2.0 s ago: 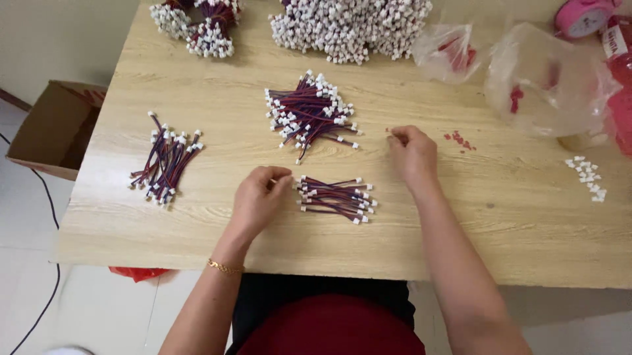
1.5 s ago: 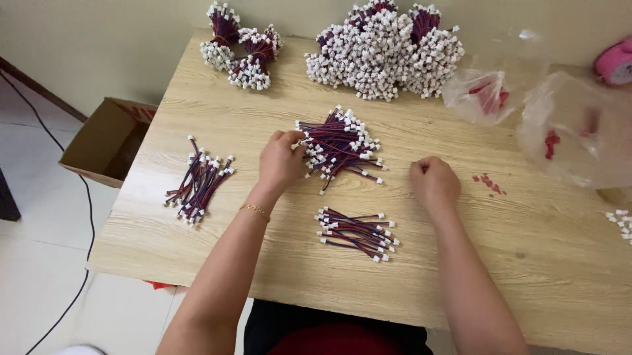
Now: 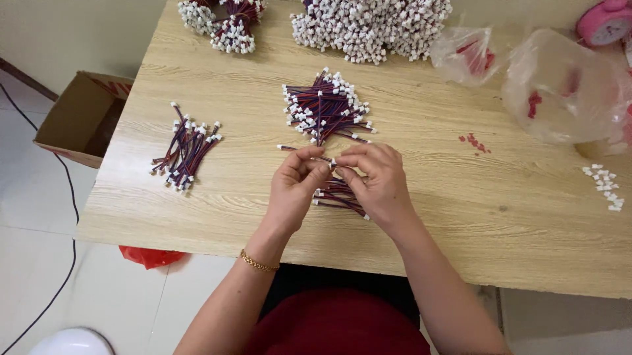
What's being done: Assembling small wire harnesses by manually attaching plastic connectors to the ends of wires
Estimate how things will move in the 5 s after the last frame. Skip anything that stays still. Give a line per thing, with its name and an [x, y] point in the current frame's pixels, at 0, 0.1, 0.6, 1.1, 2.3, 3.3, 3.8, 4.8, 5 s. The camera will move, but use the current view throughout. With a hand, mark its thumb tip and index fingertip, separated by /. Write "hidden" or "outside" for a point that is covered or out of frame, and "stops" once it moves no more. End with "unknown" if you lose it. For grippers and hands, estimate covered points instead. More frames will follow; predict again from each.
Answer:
red-blue wire with white connectors: [302, 151] [302, 151] [302, 151] [302, 151] [307, 153] [334, 177] [338, 184] [334, 189] hidden
left hand: [325, 167]/[320, 151] [328, 170]/[323, 154] [329, 176]/[328, 160] [331, 177]/[328, 157] [279, 161]/[278, 153] [323, 174]/[318, 159] [328, 185]/[323, 167] [326, 194]/[327, 176] [313, 172]/[312, 168]
right hand: [335, 168]/[335, 162] [335, 169]/[330, 164] [335, 181]/[335, 174] [339, 183]/[337, 174] [473, 162]/[479, 157] [335, 176]/[331, 169] [333, 185]/[333, 179] [334, 196]/[330, 189] [355, 176]/[351, 168]

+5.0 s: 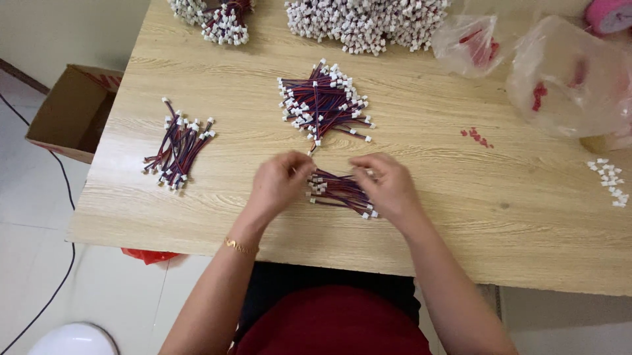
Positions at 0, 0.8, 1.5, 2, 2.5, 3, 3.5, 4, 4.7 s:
red-blue wire with white connectors: hidden [319, 94] [313, 149] [333, 163] [341, 167] [336, 170] [343, 176] [327, 181] [325, 185]
left hand: [311, 166]/[310, 162] [307, 93]/[315, 88] [296, 170]/[293, 161] [305, 186]/[302, 179] [312, 189]/[309, 182] [309, 187]/[305, 179] [316, 179]/[318, 172] [314, 184]/[308, 169] [320, 185]/[316, 170]
right hand: [355, 170]/[350, 162] [480, 154]/[475, 139] [459, 166]/[463, 162] [469, 160]/[470, 160] [465, 157]/[465, 150] [447, 136]/[450, 138] [389, 171]/[390, 163] [325, 187]/[326, 182] [321, 190]/[324, 186]

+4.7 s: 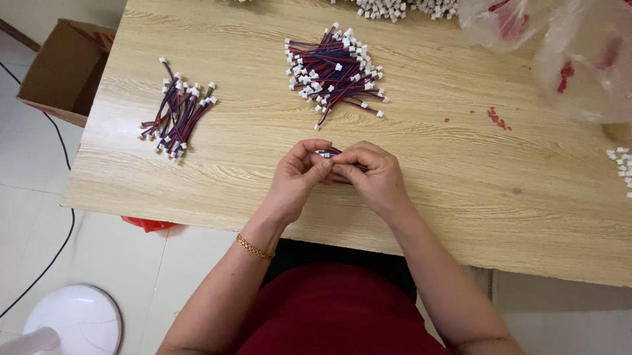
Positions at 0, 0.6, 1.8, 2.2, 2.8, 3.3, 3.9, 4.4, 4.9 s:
red-blue wire with white connectors: hidden hidden [325, 102] [345, 125] [349, 129] [354, 138] [350, 153] [349, 158] [350, 158]
left hand: [329, 160]/[326, 145] [330, 167]/[329, 151] [309, 118]/[306, 113] [311, 137]/[303, 130] [313, 137]/[311, 129] [322, 144]/[317, 132] [328, 153]/[324, 137] [332, 153]/[328, 138] [332, 151]/[330, 141]
right hand: [331, 166]/[335, 161] [336, 170]/[331, 162] [475, 114]/[476, 116] [466, 110]/[473, 104] [436, 110]/[436, 109] [341, 145]/[337, 138] [335, 156]/[338, 149] stops

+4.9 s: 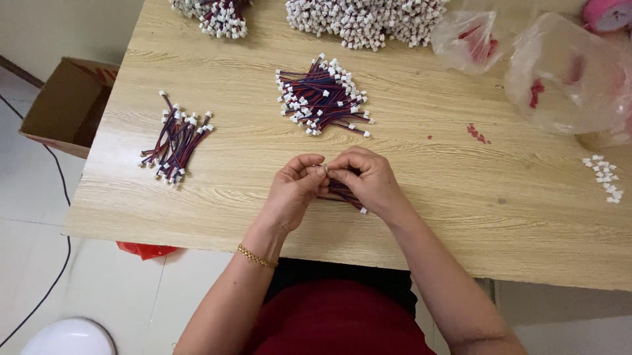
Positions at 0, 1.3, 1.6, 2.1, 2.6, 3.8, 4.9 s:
red-blue wire with white connectors: hidden hidden [311, 109] [305, 127] [318, 129] [326, 147] [350, 153]
tiny red plastic insert: [430, 137] [430, 137] [430, 137] [440, 135] [403, 166] stops
left hand: [323, 170]/[321, 160] [296, 114]/[301, 103] [299, 113]/[300, 104] [291, 146]/[283, 135] [297, 145]/[291, 137] [296, 155]/[295, 151] [317, 162]/[320, 157]
right hand: [327, 171]/[329, 166] [370, 179]/[365, 171] [438, 162]/[436, 155] [438, 138]/[441, 136] [505, 149]/[503, 139] [445, 168]/[451, 171] [341, 161]/[340, 155]

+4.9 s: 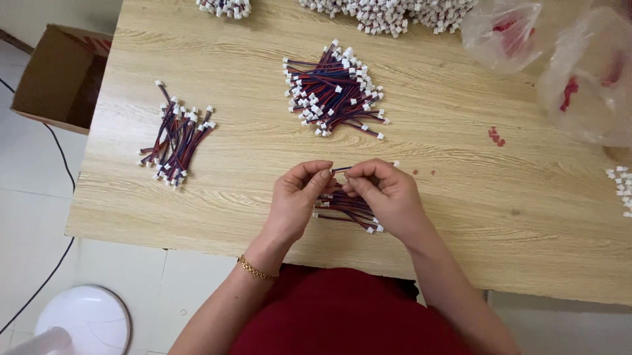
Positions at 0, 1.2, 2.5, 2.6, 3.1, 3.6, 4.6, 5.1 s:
red-blue wire with white connectors: [361, 167] [350, 184] [341, 193] hidden hidden hidden hidden hidden
red-blue wire with white connectors: hidden hidden hidden hidden [329, 117] [338, 152] [358, 158] [349, 170]
tiny red plastic insert: [433, 173] [433, 173] [433, 173] [433, 173] [431, 172] [441, 169] [342, 171] [335, 172]
left hand: [326, 173]/[329, 166] [330, 183]/[326, 162] [303, 140]/[301, 121] [309, 133]/[309, 118] [313, 135]/[313, 123] [310, 158]/[313, 153] [323, 167]/[327, 159] [328, 172]/[323, 154]
right hand: [352, 178]/[351, 171] [335, 187]/[338, 180] [333, 197]/[335, 187] [346, 188]/[346, 182] [433, 176]/[439, 174] [443, 171]/[446, 171] [345, 175]/[345, 167] [336, 173]/[339, 171]

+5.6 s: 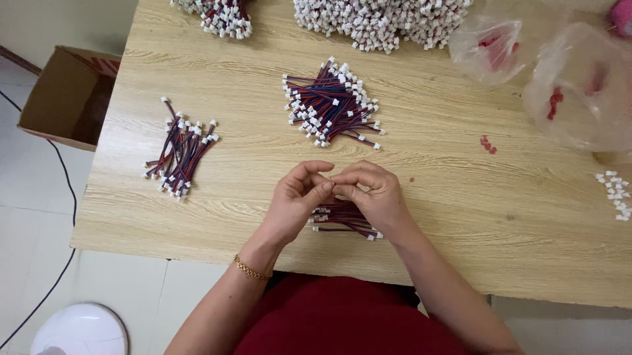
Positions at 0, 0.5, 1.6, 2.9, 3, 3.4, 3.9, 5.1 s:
red-blue wire with white connectors: [341, 184] [341, 186] [342, 197] [330, 195] stops
red-blue wire with white connectors: hidden hidden hidden [310, 85] [314, 100] [334, 156] [337, 180] [348, 179]
tiny red plastic insert: [412, 179] [412, 179] [412, 179] [412, 179] [412, 179] [412, 179] [412, 164] [396, 176]
left hand: [331, 184]/[330, 167] [325, 181]/[323, 162] [331, 199]/[334, 181] [281, 95]/[278, 87] [280, 107]/[279, 100] [302, 160]/[296, 154] [312, 182]/[308, 174] [383, 182]/[386, 178]
right hand: [330, 186]/[332, 180] [329, 184]/[331, 177] [334, 200]/[331, 194] [413, 184]/[418, 183] [414, 183]/[418, 181] [435, 176]/[439, 171] [408, 163]/[412, 165] [392, 174]/[389, 175]

